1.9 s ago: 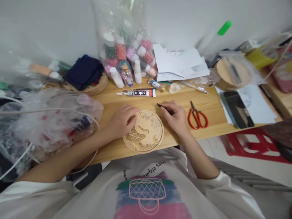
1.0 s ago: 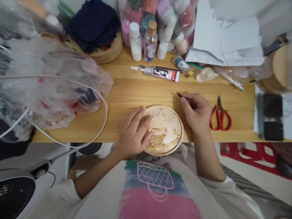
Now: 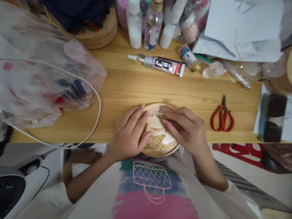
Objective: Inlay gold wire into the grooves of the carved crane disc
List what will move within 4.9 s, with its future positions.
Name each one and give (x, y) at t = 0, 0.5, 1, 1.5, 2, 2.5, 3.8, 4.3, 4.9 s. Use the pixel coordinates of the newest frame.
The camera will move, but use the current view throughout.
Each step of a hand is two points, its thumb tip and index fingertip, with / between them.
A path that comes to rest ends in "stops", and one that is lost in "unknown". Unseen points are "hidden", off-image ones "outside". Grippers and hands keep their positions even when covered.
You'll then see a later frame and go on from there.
round wooden crane disc: (157, 130) (156, 130) (156, 130) (157, 130) (157, 130) (157, 131) (157, 131) (157, 119) (153, 100)
black tweezers: (167, 119) (164, 120) (165, 120) (165, 120) (166, 120) (165, 118) (174, 117) (196, 120) (204, 108)
left hand: (149, 131)/(151, 114) (149, 130)/(151, 114) (148, 130)/(152, 113) (149, 130)/(151, 116) (148, 130)/(151, 113) (149, 131)/(151, 116) (150, 132)/(151, 109) (146, 121)/(146, 101) (138, 116)/(140, 94)
right hand: (165, 121)/(162, 117) (160, 121)/(159, 117) (161, 121)/(158, 117) (161, 120)/(158, 117) (162, 120)/(159, 116) (162, 119)/(160, 116) (166, 116)/(166, 112) (196, 118)/(185, 116) (201, 105)/(195, 105)

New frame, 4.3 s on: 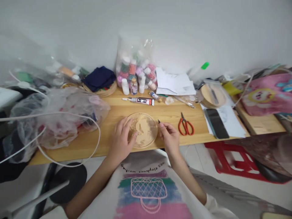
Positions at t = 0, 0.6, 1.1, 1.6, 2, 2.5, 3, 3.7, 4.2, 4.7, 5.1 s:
round wooden crane disc: (141, 130) (138, 119) stops
black tweezers: (162, 125) (169, 120) (166, 118) stops
left hand: (135, 132)/(133, 119) (130, 131)/(130, 116) (148, 128)/(148, 115) (150, 131)/(149, 116) (153, 134)/(149, 117) (152, 132)/(150, 115) (144, 126)/(145, 115) (149, 130)/(149, 118) (150, 132)/(150, 118) (150, 130)/(150, 116) (136, 118)/(136, 107)
right hand: (160, 123)/(158, 126) (166, 118)/(165, 120) (165, 117)/(163, 115) stops

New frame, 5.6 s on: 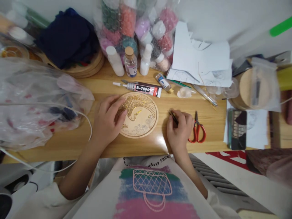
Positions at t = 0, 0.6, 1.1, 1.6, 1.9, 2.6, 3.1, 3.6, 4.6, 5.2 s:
left hand: (125, 111)/(126, 99) (105, 103)/(105, 101) (86, 120)/(88, 113) (96, 120)/(99, 113) (100, 109)/(103, 104) (117, 78)/(114, 71) (115, 80)/(113, 74) (117, 81)/(114, 76) (115, 83)/(117, 77) (115, 82)/(116, 77)
right hand: (171, 117)/(172, 111) (172, 116)/(171, 112) (179, 119)/(178, 110) (161, 122)/(156, 117) (163, 123)/(157, 118) (169, 91)/(165, 85) (163, 97)/(161, 84) (163, 96)/(162, 86) (162, 96)/(163, 88) (160, 97)/(161, 94)

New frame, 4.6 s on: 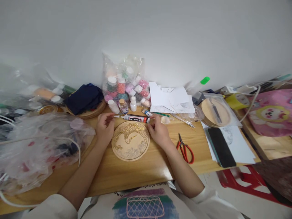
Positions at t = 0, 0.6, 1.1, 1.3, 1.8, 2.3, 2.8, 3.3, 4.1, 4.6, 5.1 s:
right hand: (149, 125)/(149, 119) (147, 125)/(147, 123) (146, 125)/(146, 124) (146, 125)/(145, 122) (146, 123)/(145, 121) (146, 124)/(144, 119) (146, 125)/(145, 119) (146, 125)/(145, 120) (155, 119)/(153, 117) (177, 109)/(176, 110) (177, 112)/(175, 112)

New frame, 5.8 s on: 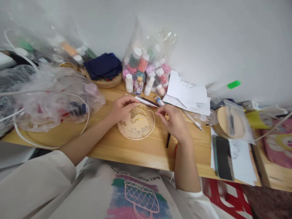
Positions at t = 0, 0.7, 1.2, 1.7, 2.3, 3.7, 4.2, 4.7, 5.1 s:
thin gold wire piece: (150, 110) (147, 113) (147, 111) (140, 106) (136, 102) hidden hidden hidden hidden
left hand: (137, 103)/(138, 104) (140, 110)/(139, 110) (141, 110)/(138, 110) (138, 103)/(135, 104) (134, 100)/(133, 101) stops
right hand: (157, 113)/(156, 115) (156, 114)/(154, 116) (156, 114)/(155, 116) (238, 113)/(224, 115) (214, 150)/(237, 148) (217, 150)/(240, 151) (214, 148)/(234, 146) (210, 157)/(214, 151) (217, 166)/(240, 168)

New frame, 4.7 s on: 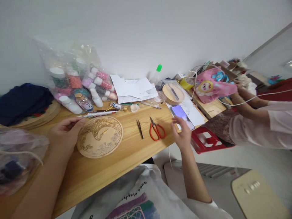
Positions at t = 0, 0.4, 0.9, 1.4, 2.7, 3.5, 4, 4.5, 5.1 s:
thin gold wire piece: hidden hidden hidden hidden (93, 123) (101, 123) stops
right hand: (172, 124)/(172, 118) (181, 126)/(192, 118) (183, 125)/(193, 118) (179, 119)/(189, 110) (94, 124)/(89, 121) (99, 126)/(99, 124) (100, 127)/(99, 127) (101, 127)/(99, 126) (101, 125)/(103, 127)

